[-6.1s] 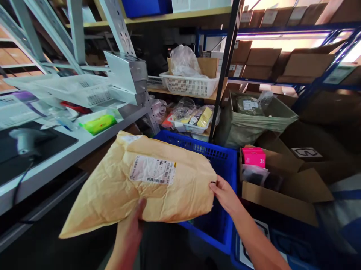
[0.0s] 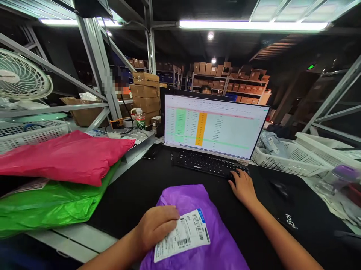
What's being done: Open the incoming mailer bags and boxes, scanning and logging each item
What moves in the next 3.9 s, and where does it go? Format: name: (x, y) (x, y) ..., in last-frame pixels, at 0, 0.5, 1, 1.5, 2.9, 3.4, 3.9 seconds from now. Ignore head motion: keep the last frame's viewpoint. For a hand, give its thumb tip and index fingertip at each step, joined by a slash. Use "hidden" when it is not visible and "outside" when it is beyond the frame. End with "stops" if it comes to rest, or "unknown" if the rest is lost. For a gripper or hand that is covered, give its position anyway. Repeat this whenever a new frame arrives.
purple mailer bag: (192, 229) (175, 246) (165, 263) outside (175, 219) (174, 213) (172, 210)
gray handheld barcode scanner: (350, 241) (350, 241) (326, 250) (286, 264) (341, 241) stops
left hand: (172, 227)/(179, 222) (156, 209)/(170, 207) (149, 222)/(163, 214) (150, 234)/(167, 226) (169, 189)/(165, 195) (178, 229)/(177, 204) (174, 224)/(172, 207)

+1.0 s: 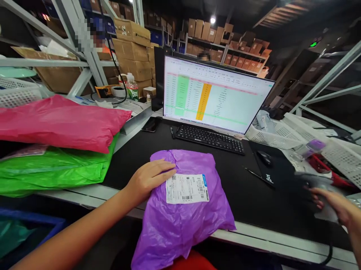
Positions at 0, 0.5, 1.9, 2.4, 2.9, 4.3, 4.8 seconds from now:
purple mailer bag: (183, 202) (198, 216) (185, 178) (185, 171) (183, 167) (189, 179) (194, 175)
gray handheld barcode scanner: (296, 195) (272, 200) (300, 186) stops
white plastic-wrapped item: hidden hidden hidden hidden hidden (205, 173) (203, 186)
left hand: (165, 178)/(176, 172) (169, 185)/(184, 178) (174, 156)/(169, 161) (186, 184)/(184, 167) (183, 180)/(179, 169) (176, 199)/(159, 193) (196, 218)/(185, 200)

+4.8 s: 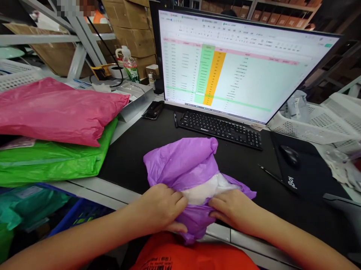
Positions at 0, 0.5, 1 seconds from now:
purple mailer bag: (192, 180) (189, 184) (179, 184)
white plastic-wrapped item: (204, 191) (193, 185) hidden
left hand: (190, 231)/(180, 205) (167, 202)/(162, 184) (185, 233)/(182, 239)
right hand: (208, 219)/(210, 211) (218, 204)/(225, 211) unknown

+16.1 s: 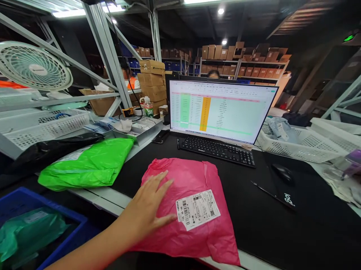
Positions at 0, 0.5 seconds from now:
left hand: (172, 211)/(173, 180) (171, 202)/(171, 183)

